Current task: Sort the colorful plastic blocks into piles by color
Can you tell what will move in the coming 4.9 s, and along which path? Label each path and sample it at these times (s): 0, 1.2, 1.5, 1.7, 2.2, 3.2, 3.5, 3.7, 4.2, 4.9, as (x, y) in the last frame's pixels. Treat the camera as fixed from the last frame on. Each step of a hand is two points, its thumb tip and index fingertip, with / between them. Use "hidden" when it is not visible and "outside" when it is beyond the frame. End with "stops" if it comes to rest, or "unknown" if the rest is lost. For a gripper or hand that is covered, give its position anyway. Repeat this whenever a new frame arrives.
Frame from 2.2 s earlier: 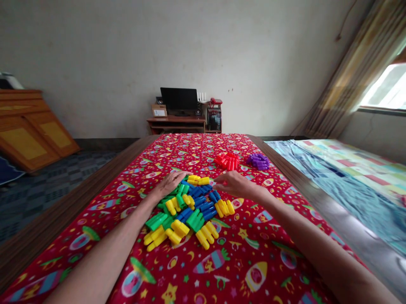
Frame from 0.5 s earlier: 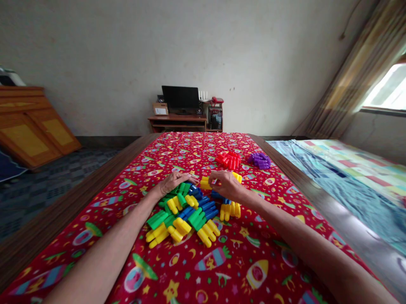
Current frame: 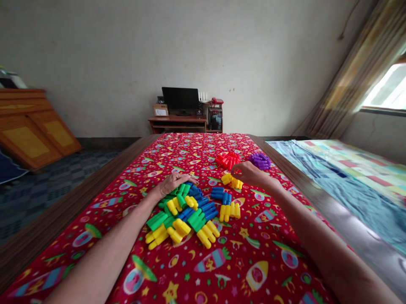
yellow plastic block: (225, 213) (235, 183) (234, 182) (234, 182) (234, 182) hidden hidden hidden hidden hidden
yellow plastic block: (235, 210) (235, 210) (235, 210) (229, 213) (243, 178) (244, 182) (244, 182) (244, 182) hidden hidden
yellow plastic block: (192, 203) (192, 203) (192, 203) (192, 203) (192, 203) (199, 201) (235, 165) (244, 172) hidden hidden
right hand: (235, 174)/(231, 176) (235, 186)/(230, 180) (233, 202)/(233, 199) (231, 220)/(227, 214) (245, 180)/(237, 173) (200, 197)/(194, 198) (237, 164)/(232, 165) (245, 170)/(244, 176) (214, 196)/(215, 201) (209, 228)/(203, 233)

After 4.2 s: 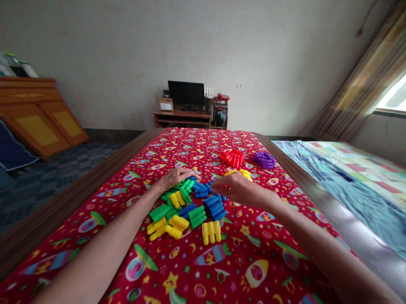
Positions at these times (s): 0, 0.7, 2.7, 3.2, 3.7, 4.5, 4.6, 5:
yellow plastic block: (177, 199) (177, 199) (219, 165) hidden hidden hidden hidden hidden
yellow plastic block: (174, 232) (174, 232) (174, 232) (174, 232) (157, 237) (250, 202) stops
right hand: (217, 191)/(218, 196) (211, 222)/(205, 227) (217, 166)/(210, 159) (221, 165)/(218, 166) (162, 248)/(166, 247) (210, 176)/(209, 178) (198, 184)/(196, 187) (163, 245)/(166, 245)

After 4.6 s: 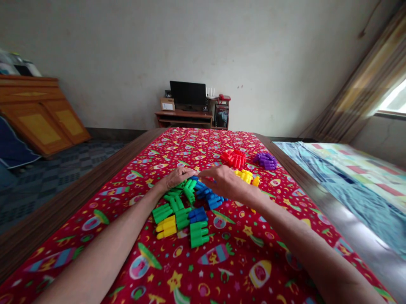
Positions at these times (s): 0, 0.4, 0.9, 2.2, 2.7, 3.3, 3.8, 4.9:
yellow plastic block: (253, 202) (253, 202) (253, 202) (248, 192) (249, 192) hidden hidden hidden
yellow plastic block: (166, 227) (163, 233) (207, 171) hidden hidden hidden hidden hidden
blue plastic block: hidden hidden hidden hidden hidden hidden (222, 183) (287, 183)
right hand: (201, 184)/(199, 187) (167, 244)/(168, 245) (211, 177)/(200, 171) (257, 196)/(257, 201) (262, 195)/(259, 175) (227, 196)/(218, 187) (218, 187)/(212, 178) (236, 192)/(234, 195)

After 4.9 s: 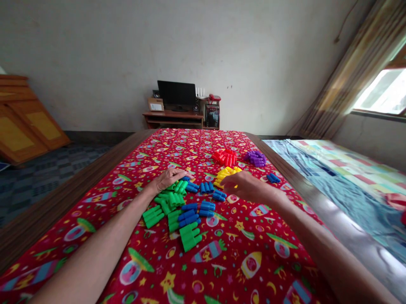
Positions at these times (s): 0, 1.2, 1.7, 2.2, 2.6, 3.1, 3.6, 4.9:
blue plastic block: (219, 196) (214, 194) (259, 176) (264, 180) stops
blue plastic block: (207, 187) (207, 187) (207, 187) (205, 188) (204, 199) (215, 185) (261, 174) hidden
right hand: (227, 190)/(225, 193) (217, 204)/(214, 202) (266, 175)/(263, 176) (208, 200)/(199, 194) (208, 201)/(202, 197) (219, 190)/(208, 185) (266, 172)/(260, 169) (263, 169)/(261, 166)

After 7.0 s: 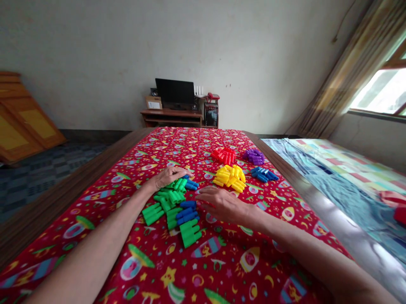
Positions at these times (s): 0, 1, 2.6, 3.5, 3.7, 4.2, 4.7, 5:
blue plastic block: (188, 204) (264, 168) hidden hidden hidden hidden hidden hidden
blue plastic block: (192, 185) (192, 185) (192, 185) (192, 185) (198, 187) (226, 173) (261, 178) hidden
blue plastic block: (186, 177) (185, 179) (189, 181) (188, 183) (191, 182) (201, 185) (205, 187) (221, 181)
left hand: (189, 174)/(193, 177) (188, 176)/(191, 177) (180, 178)/(184, 174) (190, 181)/(192, 180) (192, 186)/(200, 183) (204, 188)/(206, 182) (207, 189)/(210, 185) (228, 188)/(223, 177)
right hand: (202, 207)/(195, 207) (264, 161)/(267, 172) (239, 166)/(232, 162) (215, 187)/(209, 190) (206, 198)/(197, 195) (224, 176)/(218, 174) (267, 172)/(260, 173) (233, 181)/(231, 185)

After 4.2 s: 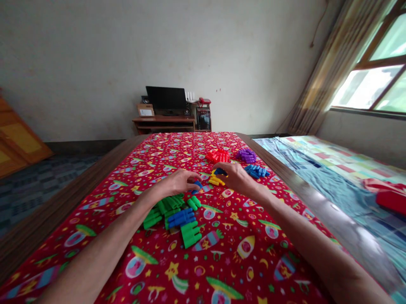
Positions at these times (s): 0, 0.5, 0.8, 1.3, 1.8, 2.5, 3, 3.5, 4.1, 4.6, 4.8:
blue plastic block: (219, 171) (252, 174) hidden hidden hidden hidden hidden hidden hidden hidden hidden
blue plastic block: (197, 185) (201, 186) (215, 179) (258, 167) hidden hidden hidden hidden hidden hidden hidden
blue plastic block: (180, 215) (180, 215) (180, 215) (180, 215) (181, 216) (210, 190) (263, 174) (272, 185) stops
blue plastic block: (183, 220) (183, 220) (183, 220) (183, 220) (183, 220) (188, 216) (190, 213) (202, 198) (265, 157) (263, 171) (263, 171)
green plastic block: (167, 219) (167, 219) hidden hidden hidden hidden hidden (192, 208) (217, 222) (215, 226) (215, 221)
green plastic block: (191, 235) (191, 235) (191, 235) (191, 235) (191, 235) (191, 235) (191, 235) (191, 235) (191, 235) (190, 246) (193, 243)
left hand: (200, 188)/(202, 183) (203, 188)/(206, 184) (221, 185)/(217, 175) (203, 176)/(204, 175) (178, 216)/(187, 207) (208, 202)/(208, 177) (188, 217)/(195, 201) (203, 195)/(199, 189) (210, 205)/(214, 205) (212, 237)/(222, 222) (215, 231)/(222, 216)
right hand: (218, 175)/(212, 173) (258, 169)/(252, 170) (226, 178)/(225, 182) (257, 163)/(262, 167) (249, 161)/(254, 169) (214, 190)/(210, 188) (266, 174)/(261, 175) (219, 194)/(219, 198) (267, 159)/(265, 161) (269, 160)/(269, 169) (270, 168)/(272, 175)

